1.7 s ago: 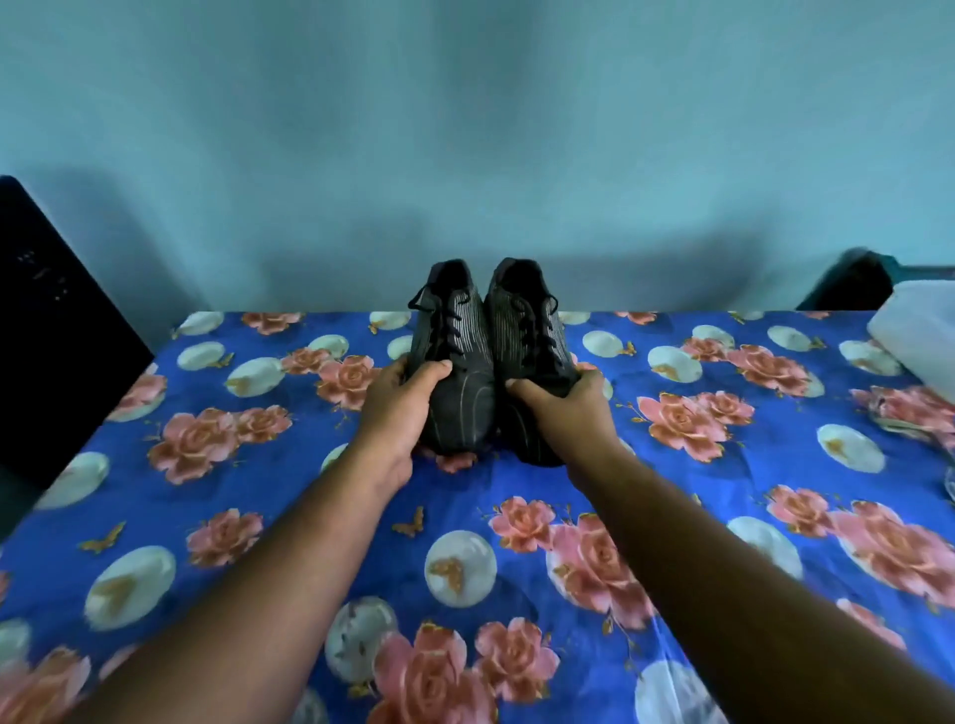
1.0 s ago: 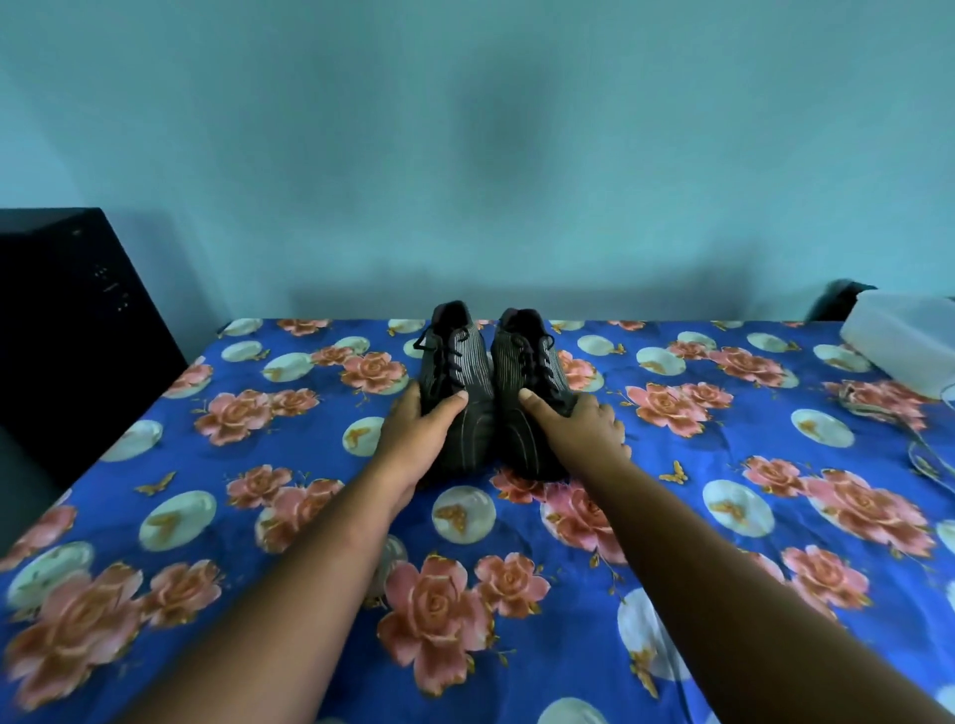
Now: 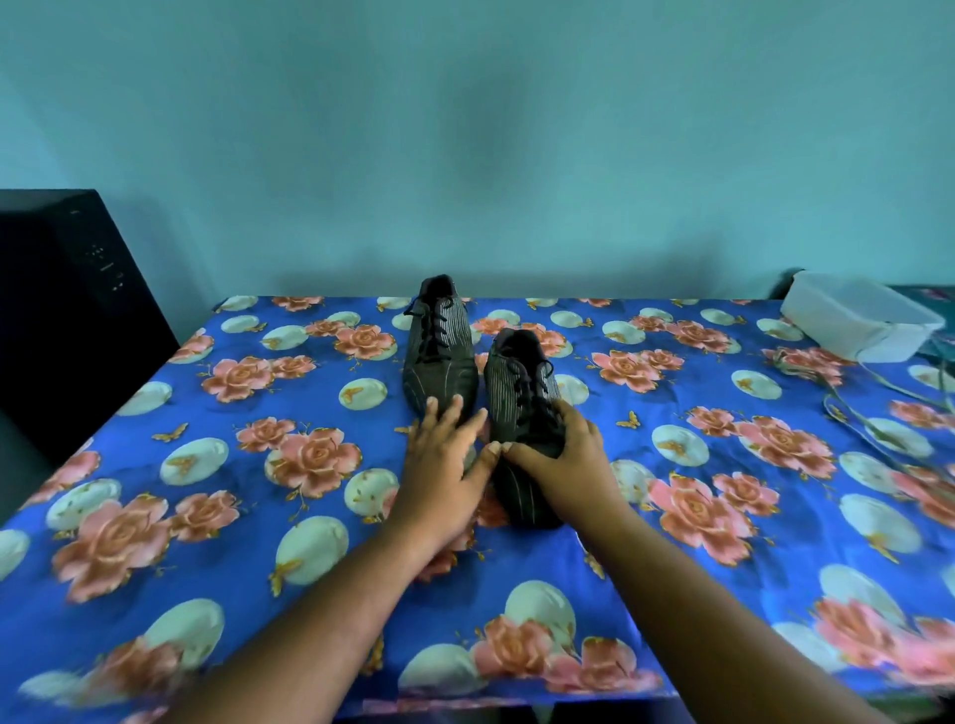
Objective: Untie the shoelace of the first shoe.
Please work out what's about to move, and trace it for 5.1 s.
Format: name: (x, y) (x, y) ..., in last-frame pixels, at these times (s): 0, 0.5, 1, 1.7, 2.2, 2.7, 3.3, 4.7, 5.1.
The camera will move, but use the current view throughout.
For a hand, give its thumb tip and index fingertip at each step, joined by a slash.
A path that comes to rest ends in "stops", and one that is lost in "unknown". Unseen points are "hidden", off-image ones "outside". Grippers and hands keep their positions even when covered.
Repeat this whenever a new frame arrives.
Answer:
black lace-up shoe: (525, 422) (542, 453) (530, 447) (515, 407) (517, 444) (519, 456) (522, 440) stops
black lace-up shoe: (440, 351) (443, 357) (442, 349) (438, 310) (442, 317) stops
black shoelace: (530, 396) (541, 420) (523, 412) (513, 374) (515, 407) (516, 417) (522, 398) stops
left hand: (497, 441)/(483, 404) (508, 439)/(476, 395) (471, 409)/(417, 356) (465, 348)/(424, 321) (498, 436)/(483, 394) (497, 396)/(476, 374) (513, 368)/(500, 363) (430, 361)/(417, 370) (508, 376)/(507, 348)
right hand: (503, 449)/(553, 401) (554, 408)/(574, 392) (501, 361)/(528, 338) (514, 334)/(529, 325) (524, 405)/(525, 382) (531, 382)/(530, 378) (538, 371)/(541, 386) (645, 367)/(658, 355) (531, 390)/(531, 383)

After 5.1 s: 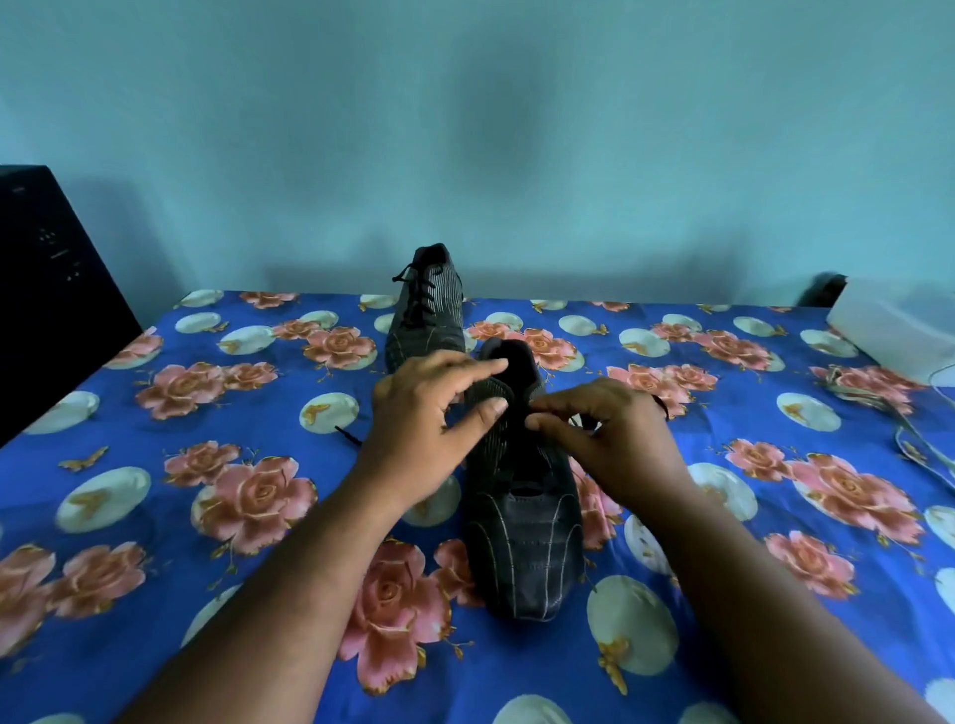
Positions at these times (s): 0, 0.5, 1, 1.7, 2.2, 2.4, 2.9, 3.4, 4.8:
black shoelace: (519, 433) (523, 433) (529, 428) (530, 424) (545, 416) (542, 416) (547, 417) (534, 422) (531, 428)
left hand: (502, 398)/(502, 361) (514, 413)/(513, 373) stops
right hand: (532, 416)/(532, 405) (534, 409)/(532, 407) (548, 406)/(553, 413) (543, 396)/(554, 386) (579, 386)/(589, 398) (541, 399)/(547, 378) (588, 371)/(597, 390) (549, 395)/(558, 403) (542, 405)/(546, 411)

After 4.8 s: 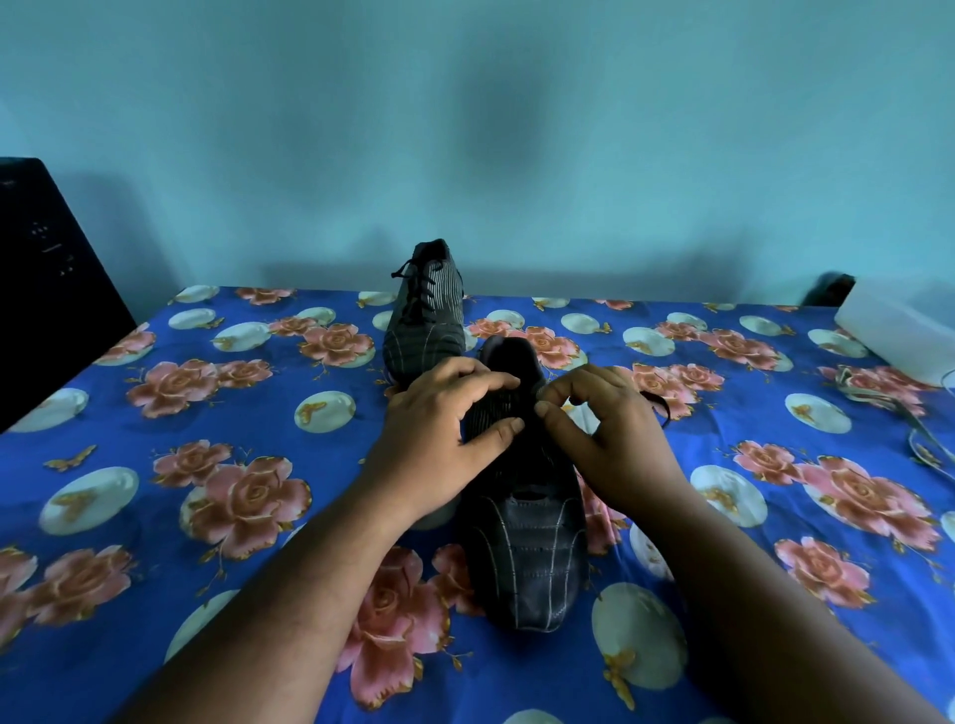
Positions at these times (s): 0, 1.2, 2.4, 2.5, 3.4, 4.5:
left hand: (521, 416)/(516, 379) (514, 403)/(494, 413) (509, 404)/(501, 405) (507, 407)/(497, 412) (515, 412)/(504, 416) (451, 374)/(442, 400)
right hand: (545, 405)/(548, 411) (568, 403)/(538, 376) (572, 404)/(536, 379) (571, 405)/(536, 379) (570, 404)/(537, 378) (554, 398)/(537, 379)

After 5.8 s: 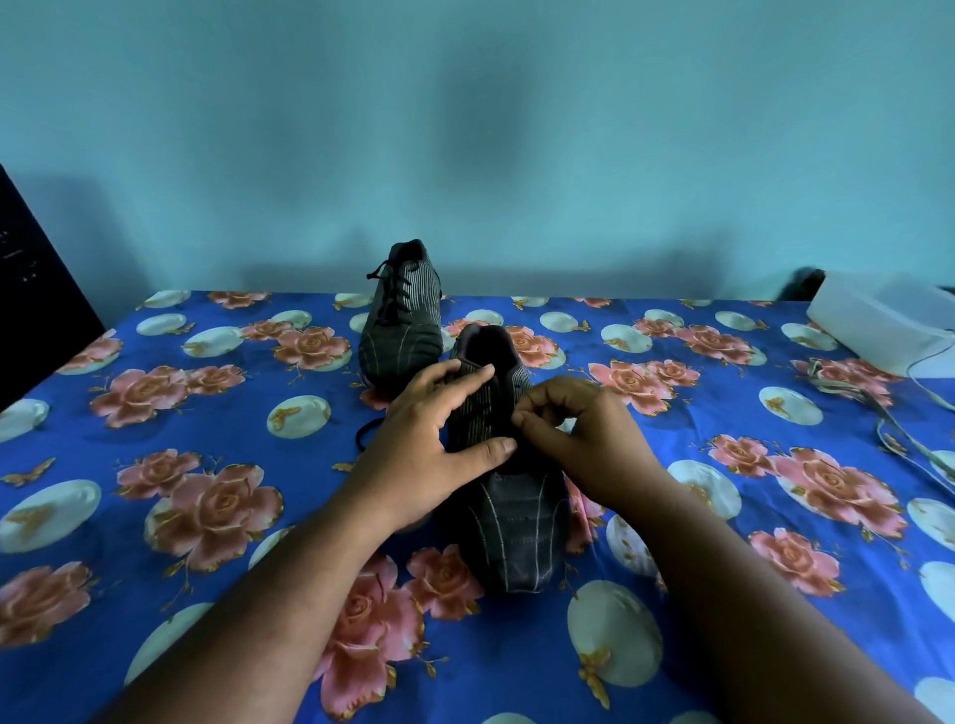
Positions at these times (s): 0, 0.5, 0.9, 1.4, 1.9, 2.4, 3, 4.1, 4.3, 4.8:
black shoelace: (515, 425) (514, 429) (520, 427) (535, 425) (526, 424) (531, 424) (541, 423) (561, 412) (541, 424) (530, 418)
right hand: (521, 418)/(518, 422) (512, 420)/(520, 418) (517, 418)/(538, 432) (538, 396)/(542, 410) (520, 409)/(522, 401) (534, 403)/(537, 385) (540, 393)/(547, 377) (623, 343)/(615, 361) (548, 385)/(558, 368) (531, 414)/(540, 426)

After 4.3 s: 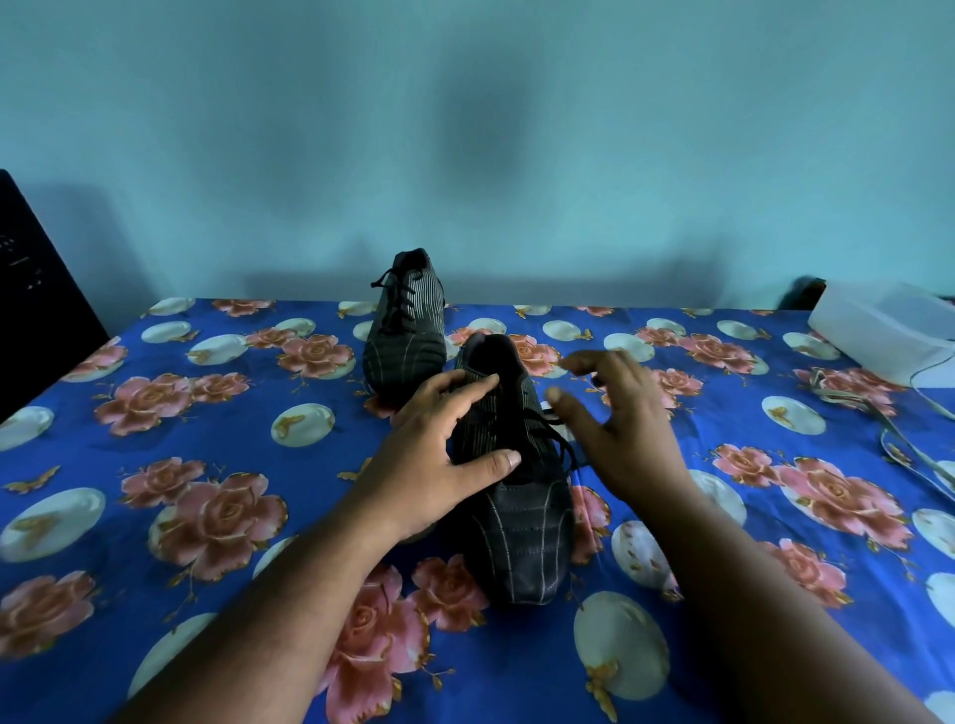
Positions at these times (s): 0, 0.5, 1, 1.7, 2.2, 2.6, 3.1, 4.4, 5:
black lace-up shoe: (510, 472) (510, 471) (512, 470) (509, 467) (509, 467) (510, 467) (511, 464) (479, 460) (508, 468)
black shoelace: (546, 433) (535, 427) (576, 429) (517, 430) (512, 433) (510, 431) (485, 421) (481, 415) (488, 421)
left hand: (514, 458)/(495, 371) (511, 458)/(497, 374) (513, 458)/(499, 373) (477, 420)/(470, 434) (502, 422)/(481, 430) (487, 422)/(483, 404) (416, 393)/(407, 414) (428, 404)/(412, 430) (437, 407)/(438, 427)
right hand: (552, 393)/(562, 377) (536, 422)/(545, 435) (631, 388)/(619, 400) (557, 409)/(525, 382) (551, 406)/(516, 373) (556, 406)/(523, 373) (562, 407)/(527, 377) (542, 420)/(522, 396) (546, 416)/(523, 380)

